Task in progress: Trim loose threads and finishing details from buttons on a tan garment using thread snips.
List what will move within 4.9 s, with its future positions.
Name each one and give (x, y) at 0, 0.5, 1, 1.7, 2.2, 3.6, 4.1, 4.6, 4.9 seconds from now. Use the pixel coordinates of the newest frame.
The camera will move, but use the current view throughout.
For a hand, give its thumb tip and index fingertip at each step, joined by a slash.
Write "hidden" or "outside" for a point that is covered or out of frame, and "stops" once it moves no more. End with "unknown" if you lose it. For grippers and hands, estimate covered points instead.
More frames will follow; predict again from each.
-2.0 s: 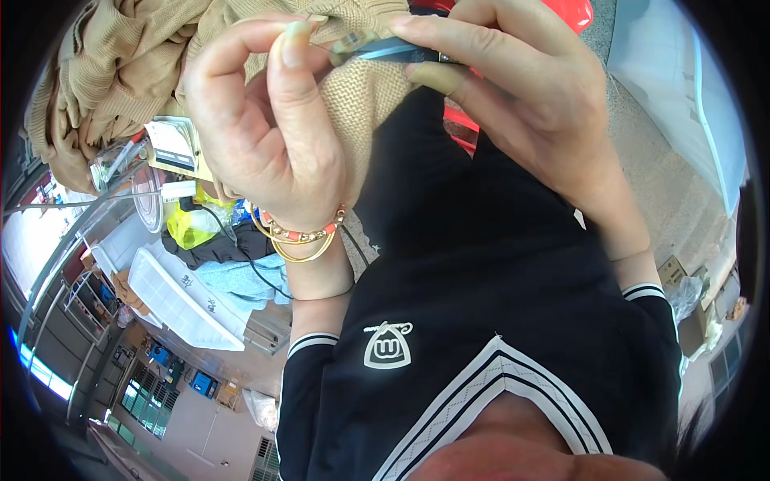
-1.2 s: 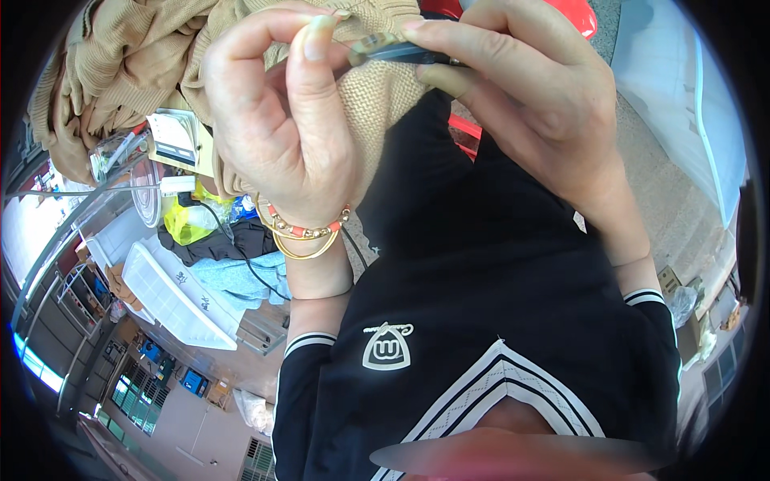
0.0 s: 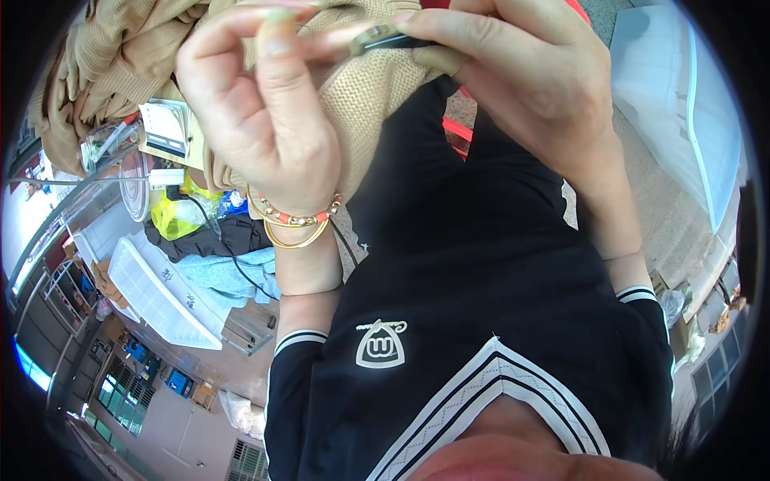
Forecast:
tan knit buttoned cardigan: (359, 78) (333, 118) (369, 55) (396, 67) (397, 66) (403, 68) (393, 72) (403, 67) (403, 69)
metal thread snips: (411, 42) (491, 8) (484, 18) (473, 32) (467, 29) (464, 33) (438, 35) (455, 30) (455, 32)
left hand: (261, 32)/(248, 14) (239, 136)/(238, 124) (360, 80)/(339, 41) (358, 43)/(350, 31) (369, 38)/(360, 30) (363, 20)/(361, 10) (370, 17)/(368, 7) (363, 20)/(365, 12) (362, 21)/(363, 13)
right hand: (444, 58)/(432, 16) (469, 28)/(464, 14) outside (423, 52)/(404, 18) (418, 32)/(394, 9) (471, 61)/(464, 2) (447, 50)/(447, 8) (463, 60)/(467, 5) (469, 65)/(471, 6)

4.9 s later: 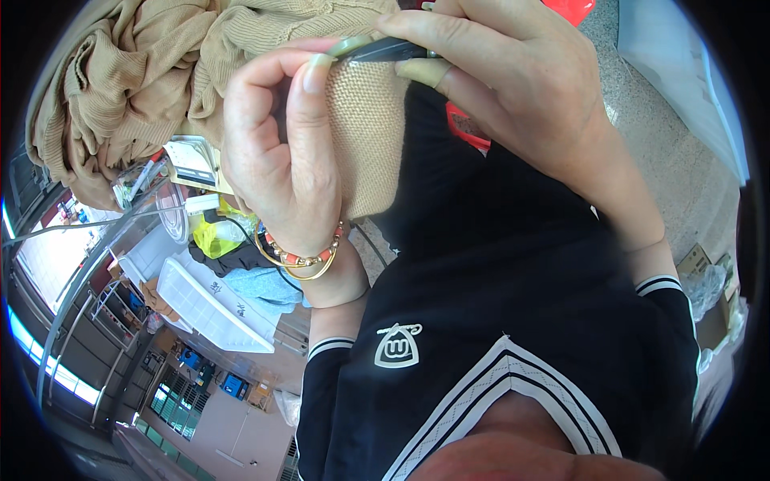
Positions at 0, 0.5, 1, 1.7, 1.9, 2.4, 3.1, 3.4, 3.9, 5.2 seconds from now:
tan knit buttoned cardigan: (363, 102) (359, 105) (357, 103) (348, 106) (325, 120) (344, 122) (338, 120) (345, 129) (361, 97) (318, 137)
metal thread snips: (405, 49) (402, 51) (387, 47) (369, 46) (392, 36) (429, 8) (437, 44) (435, 48) hidden (341, 73)
left hand: (313, 64)/(315, 53) (304, 62)/(314, 50) (302, 59)/(303, 45) (271, 67)/(282, 46) (213, 110)/(227, 77) (258, 160)/(255, 143) (272, 138)/(271, 132) (294, 145)/(285, 139) (270, 95)/(267, 90) (245, 100)/(232, 94)
right hand: (432, 79)/(411, 16) (424, 80)/(410, 23) (401, 64)/(389, 18) (391, 45)/(376, 11) (406, 57)/(371, 1) (407, 59)/outside (413, 90)/(378, 14) (421, 86)/(405, 50) outside (330, 111)/(289, 43)

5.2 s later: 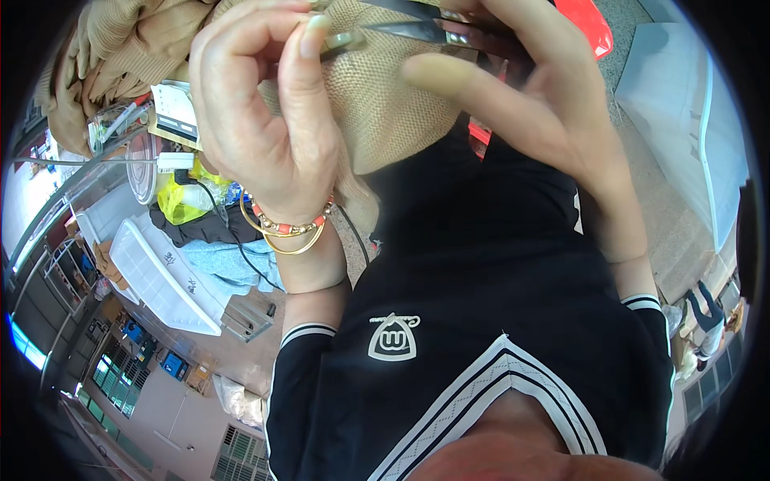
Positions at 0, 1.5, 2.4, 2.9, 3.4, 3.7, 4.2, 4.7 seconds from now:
tan knit buttoned cardigan: (383, 90) (367, 93) (368, 96) (368, 95) (369, 93) (365, 96) stops
metal thread snips: (448, 32) (385, 43) (383, 46) (386, 45) (379, 47) (378, 48) (366, 42) (370, 38)
left hand: (304, 27)/(290, 17) (290, 30)/(279, 18) (286, 33)/(276, 21) unknown
right hand: (422, 64)/outside (422, 65)/(401, 8) (435, 58)/(404, 15) (424, 56)/(400, 12) (423, 55)/(394, 19) (420, 64)/(391, 16) (429, 37)/(381, 4) (373, 31)/(342, 6)

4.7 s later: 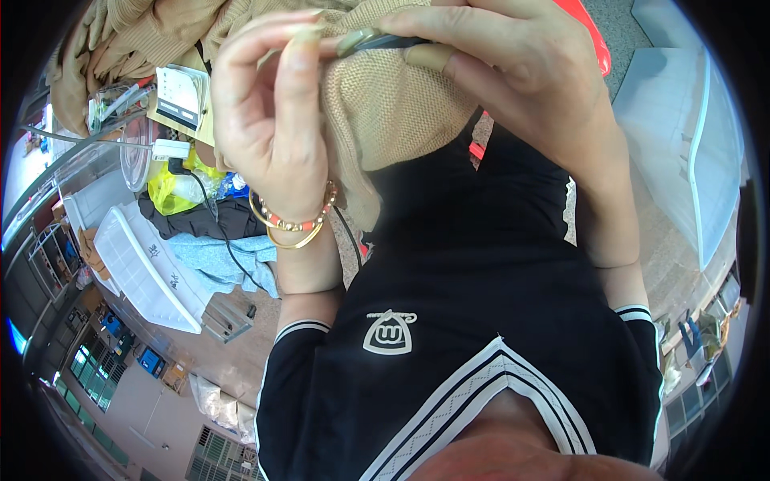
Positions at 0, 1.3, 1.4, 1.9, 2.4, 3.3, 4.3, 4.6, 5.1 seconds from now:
tan knit buttoned cardigan: (385, 96) (358, 102) (367, 95) (364, 100) (379, 99) (361, 102) (382, 85) (371, 91) (392, 99)
metal thread snips: (401, 42) (392, 49) (398, 41) (393, 45) (388, 41) (434, 45) (452, 75) (457, 84) (441, 55)
left hand: (298, 49)/(291, 32) (274, 68)/(270, 41) (314, 68)/(299, 43) (307, 68)/(297, 66) (320, 44)/(306, 42) (340, 132)/(296, 111) (321, 103)/(308, 55) (334, 94)/(317, 65) (366, 83)/(343, 46)
right hand: (402, 36)/(380, 8) (421, 64)/(394, 20) (413, 53)/(384, 6) (423, 57)/(392, 15) (422, 50)/(395, 20) (409, 68)/outside (510, 3)/outside (442, 78)/(427, 18) (416, 50)/(396, 19)

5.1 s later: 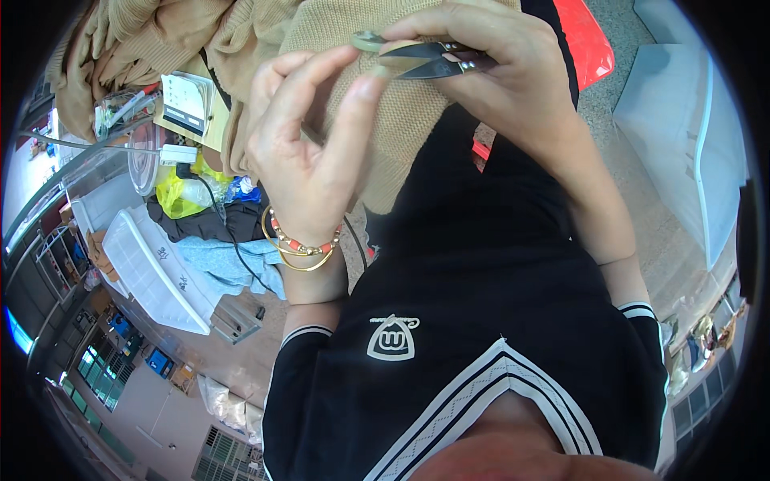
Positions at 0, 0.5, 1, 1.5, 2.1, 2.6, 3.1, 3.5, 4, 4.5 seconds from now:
tan knit buttoned cardigan: (397, 102) (400, 102) (393, 95) (392, 88) (388, 86) (385, 86) (380, 95) (366, 88) (361, 98) (389, 96)
metal thread snips: (445, 59) (459, 35) (463, 29) (440, 30) (430, 34) (395, 20) (367, 21) (381, 19) (456, 28) (550, 24)
left hand: (371, 86)/(348, 49) (382, 65)/(357, 42) (367, 44)/(357, 37) (342, 35)/(333, 37) (338, 29)/(333, 26) (335, 26)/(327, 25) (339, 24)/(326, 25) (294, 37)/(291, 35) (262, 106)/(289, 101) (295, 117)/(285, 78)
right hand: (421, 54)/(400, 23) (421, 51)/(394, 18) (414, 49)/(399, 27) (421, 41)/(395, 14) (468, 67)/(442, 5) (445, 34)/outside (403, 31)/outside (426, 33)/outside (408, 57)/(426, 4) (506, 31)/(521, 27)

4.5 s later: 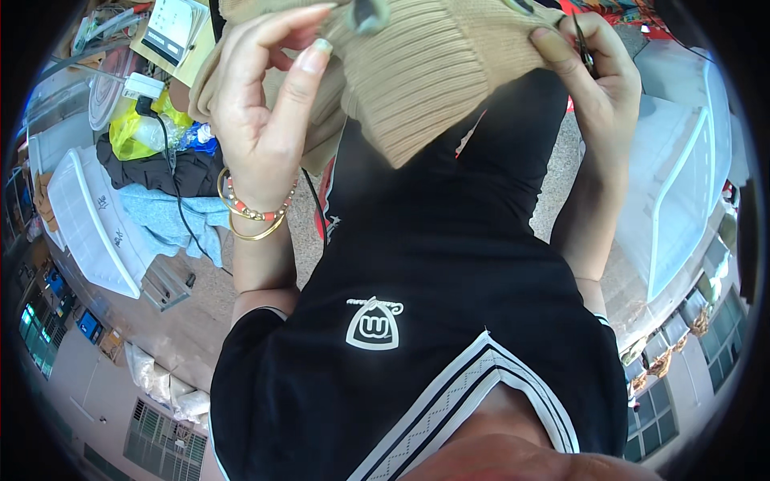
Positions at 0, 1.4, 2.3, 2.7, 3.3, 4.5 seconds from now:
tan knit buttoned cardigan: (415, 60) (412, 59) (427, 62) (429, 59) (423, 57) (418, 34)
metal thread snips: (584, 51) (509, 34) (489, 7) (492, 4) (479, 12) outside
left hand: (309, 51)/(314, 8) (377, 17)/outside (394, 24)/(385, 15) (395, 19)/(384, 6) (394, 14)/outside outside
right hand: (541, 42)/(555, 43) (464, 49)/outside (446, 10)/outside (462, 15)/outside (472, 26)/outside (484, 21)/outside

